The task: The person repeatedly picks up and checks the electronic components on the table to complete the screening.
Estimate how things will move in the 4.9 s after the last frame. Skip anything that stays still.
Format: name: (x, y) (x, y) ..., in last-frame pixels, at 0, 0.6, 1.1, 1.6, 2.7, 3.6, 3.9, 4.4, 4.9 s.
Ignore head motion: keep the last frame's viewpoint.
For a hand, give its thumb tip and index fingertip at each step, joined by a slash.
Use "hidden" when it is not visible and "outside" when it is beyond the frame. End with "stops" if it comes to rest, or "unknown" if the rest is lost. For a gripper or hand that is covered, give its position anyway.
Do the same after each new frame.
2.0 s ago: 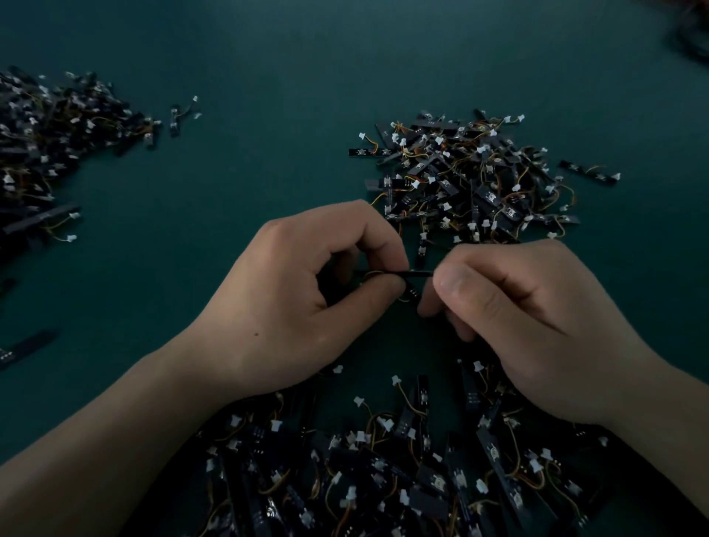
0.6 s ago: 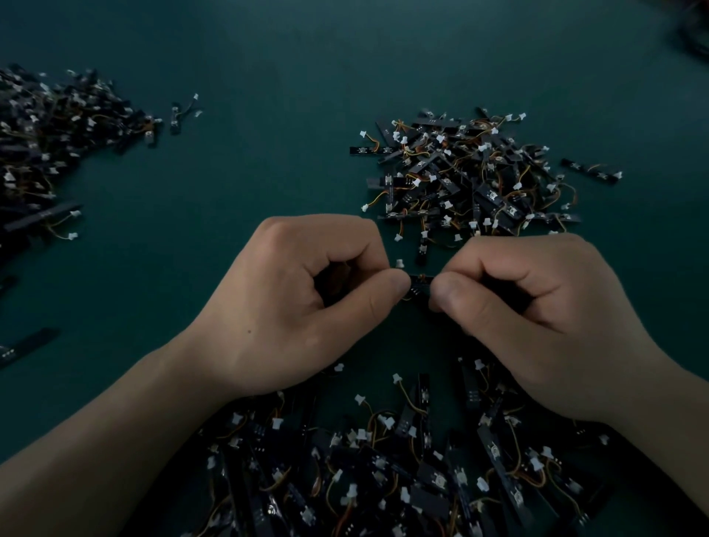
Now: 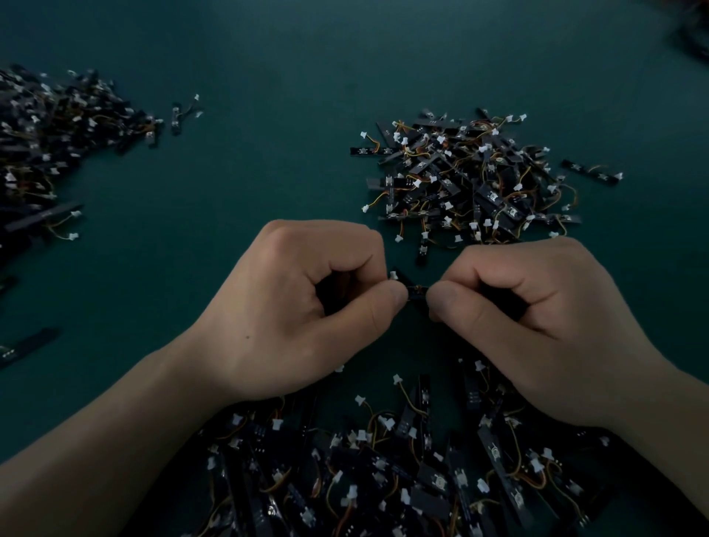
black circuit strip with wire and white plug: (418, 291) (492, 131) hidden hidden hidden hidden hidden hidden hidden
black circuit strip with wire and white plug: (413, 293) (413, 293) (418, 283) (411, 275) hidden hidden hidden hidden hidden
black circuit strip with wire and white plug: hidden hidden hidden hidden hidden hidden (476, 342) (447, 299) (435, 259)
left hand: (398, 276)/(353, 310) (388, 291)/(418, 253) (401, 273)/(403, 272) (396, 266)/(368, 298) (367, 278)/(369, 300) (415, 286)/(423, 318) (411, 249)/(423, 306) (463, 325)/(408, 357) (432, 289)/(413, 337)
right hand: (425, 282)/(439, 325) (493, 218)/(459, 243) (427, 272)/(424, 295) (428, 283)/(432, 304) (512, 222)/(473, 237) (455, 417)/(442, 358) (465, 391)/(496, 395) (446, 358)/(454, 360) (451, 291)/(445, 308)

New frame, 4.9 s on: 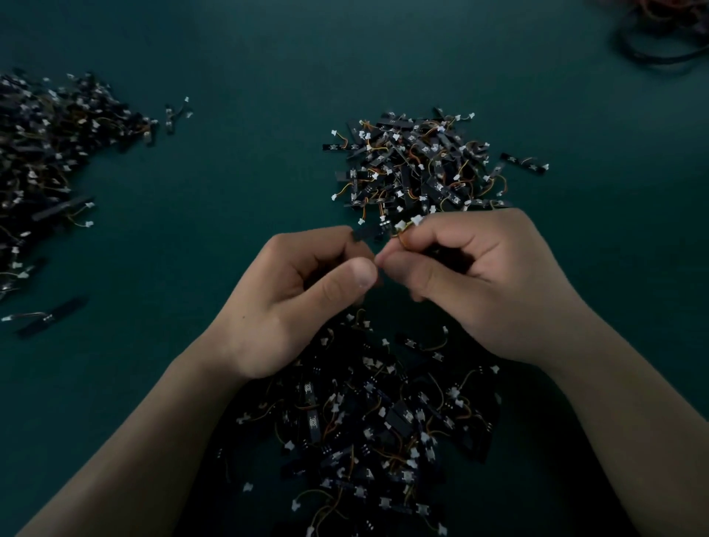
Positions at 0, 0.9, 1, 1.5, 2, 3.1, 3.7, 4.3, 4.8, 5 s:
black circuit strip with wire and white plug: (374, 235) (390, 242) (374, 237) (402, 299) (400, 278) hidden hidden hidden hidden hidden
black circuit strip with wire and white plug: hidden (468, 246) (474, 242) hidden hidden (424, 267) (393, 270) (392, 282) hidden hidden
left hand: (369, 256)/(363, 294) (366, 249)/(364, 251) (368, 251)/(365, 254) (391, 324)/(398, 317) (381, 263)/(375, 287) (398, 287)/(392, 282) (377, 268)/(363, 277) (379, 279)/(361, 288) (335, 340)/(408, 259) (352, 347)/(402, 327)
right hand: (387, 258)/(382, 270) (437, 254)/(422, 231) (445, 251)/(429, 247) (411, 265)/(413, 285) (414, 278)/(426, 307) (408, 265)/(411, 234) (404, 266)/(414, 298) (404, 277)/(442, 322) (453, 242)/(428, 263) (430, 274)/(440, 312)

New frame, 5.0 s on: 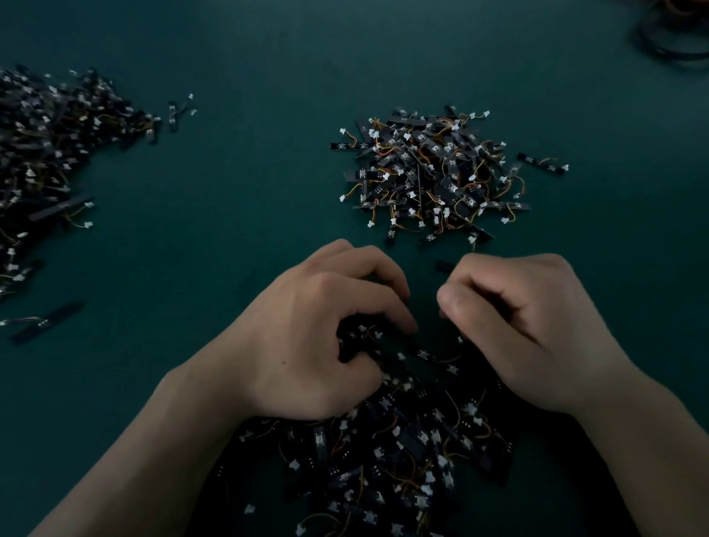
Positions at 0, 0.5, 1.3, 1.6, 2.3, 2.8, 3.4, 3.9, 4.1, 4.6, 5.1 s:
black circuit strip with wire and white plug: hidden (398, 306) (399, 272) (407, 275) (412, 284) (407, 293) hidden hidden hidden hidden hidden
black circuit strip with wire and white plug: (436, 361) (436, 361) (436, 361) (436, 361) (436, 361) (436, 361) (436, 361) (416, 318) (406, 309) (422, 289) (409, 288)
left hand: (361, 359)/(414, 337) (385, 300)/(399, 303) (392, 288)/(395, 288) (392, 271)/(394, 278) (394, 278)/(387, 300) (385, 290)/(377, 311) (375, 341)/(411, 309) (396, 308)/(410, 291) (407, 316)/(405, 305) (397, 282)/(399, 283) (387, 282)/(384, 290)
right hand: (446, 282)/(456, 323) (437, 289)/(436, 303) (434, 273)/(429, 281) (432, 269)/(425, 295) (425, 280)/(428, 311) (420, 288)/(432, 322) (445, 302)/(446, 316) (426, 317)/(423, 318) (415, 303)/(413, 303) (426, 291)/(433, 309) (426, 288)/(444, 328)

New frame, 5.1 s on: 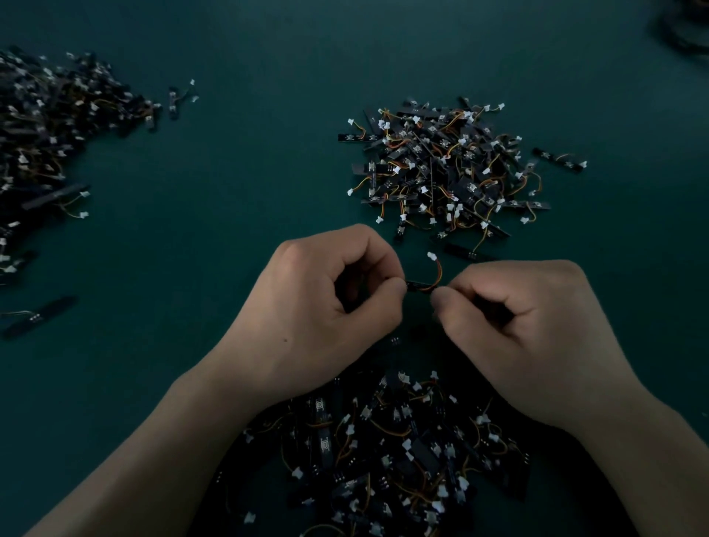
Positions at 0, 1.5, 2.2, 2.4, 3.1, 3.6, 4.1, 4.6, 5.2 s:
black circuit strip with wire and white plug: (392, 341) (431, 297) (428, 294) (428, 297) (433, 320) hidden hidden hidden hidden
black circuit strip with wire and white plug: hidden hidden hidden hidden hidden hidden (399, 263) (399, 277) (418, 275)
left hand: (397, 281)/(395, 290) (411, 288)/(404, 310) (397, 280)/(404, 299) (397, 283)/(402, 302) (382, 262)/(373, 301) (401, 311)/(401, 304) (399, 281)/(397, 253) (379, 291)/(405, 246) (399, 272)/(400, 281)
right hand: (439, 289)/(456, 331) (441, 304)/(450, 304) (449, 307)/(444, 308) (448, 309)/(446, 309) (459, 294)/(495, 344) (466, 262)/(439, 282) (466, 261)/(455, 259) (439, 293)/(418, 270) (445, 274)/(435, 257)

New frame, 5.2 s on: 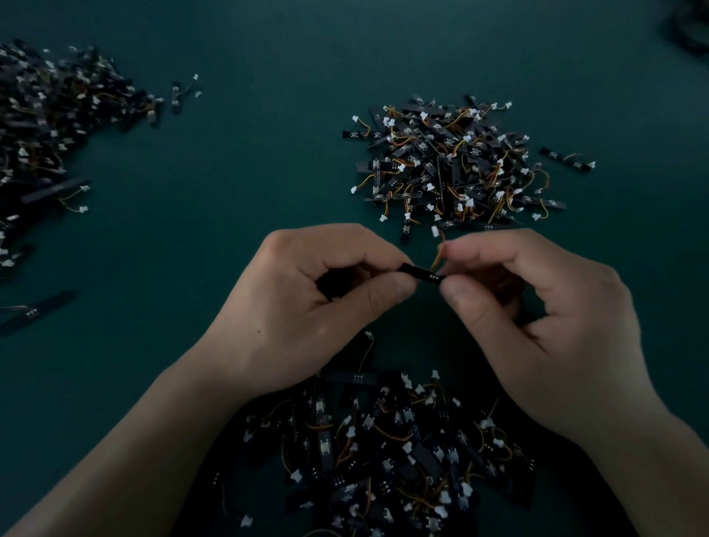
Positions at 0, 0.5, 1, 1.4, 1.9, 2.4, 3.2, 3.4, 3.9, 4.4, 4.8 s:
black circuit strip with wire and white plug: (423, 275) (430, 296) (420, 306) (415, 312) (525, 110) (537, 105) stops
black circuit strip with wire and white plug: (418, 300) (418, 300) (418, 300) (418, 300) (418, 300) (402, 297) (419, 276) (426, 288) (426, 294) (422, 296) (423, 302)
left hand: (403, 271)/(405, 281) (409, 281)/(400, 305) (404, 296)/(368, 316) (398, 303)/(364, 320) (351, 290)/(399, 272) (404, 302)/(399, 270) (417, 278)/(390, 295) (408, 274)/(384, 302) (410, 289)/(382, 320) (403, 292)/(375, 318) (405, 291)/(374, 319)
right hand: (450, 274)/(441, 256) (451, 285)/(456, 331) (441, 296)/(441, 328) (432, 307)/(452, 347) (458, 273)/(432, 279) (411, 312)/(404, 312) (450, 279)/(457, 326) (448, 287)/(447, 324) (446, 287)/(446, 315) (442, 293)/(442, 318) (444, 294)/(449, 325)

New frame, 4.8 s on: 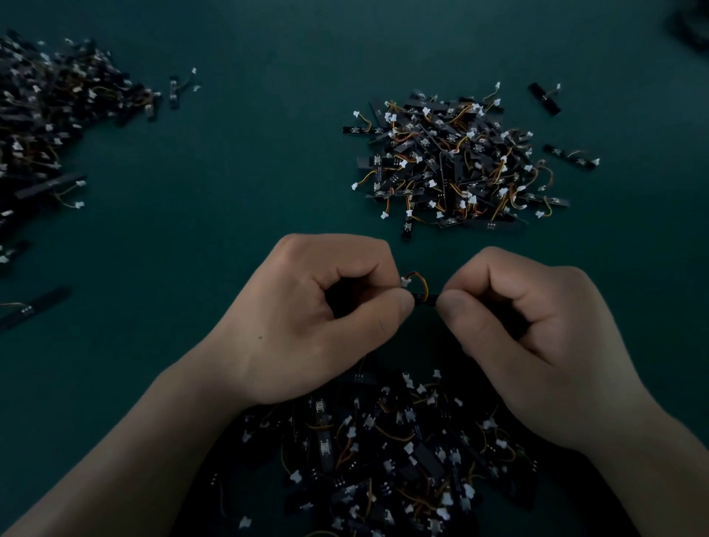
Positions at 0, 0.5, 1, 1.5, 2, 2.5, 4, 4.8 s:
black circuit strip with wire and white plug: hidden hidden hidden hidden (418, 316) (389, 273) (431, 267) (430, 274)
left hand: (407, 289)/(375, 318) (407, 279)/(381, 309) (352, 261)/(342, 285) (399, 294)/(372, 331) (417, 314)/(403, 324) (407, 269)/(407, 256) (402, 256)/(410, 258) (409, 270)/(408, 276)
right hand: (446, 292)/(452, 324) (441, 294)/(459, 333) (458, 275)/(431, 262) (399, 372)/(416, 370) (434, 304)/(432, 302) (470, 256)/(441, 306) (445, 268)/(434, 285) (436, 283)/(435, 312)

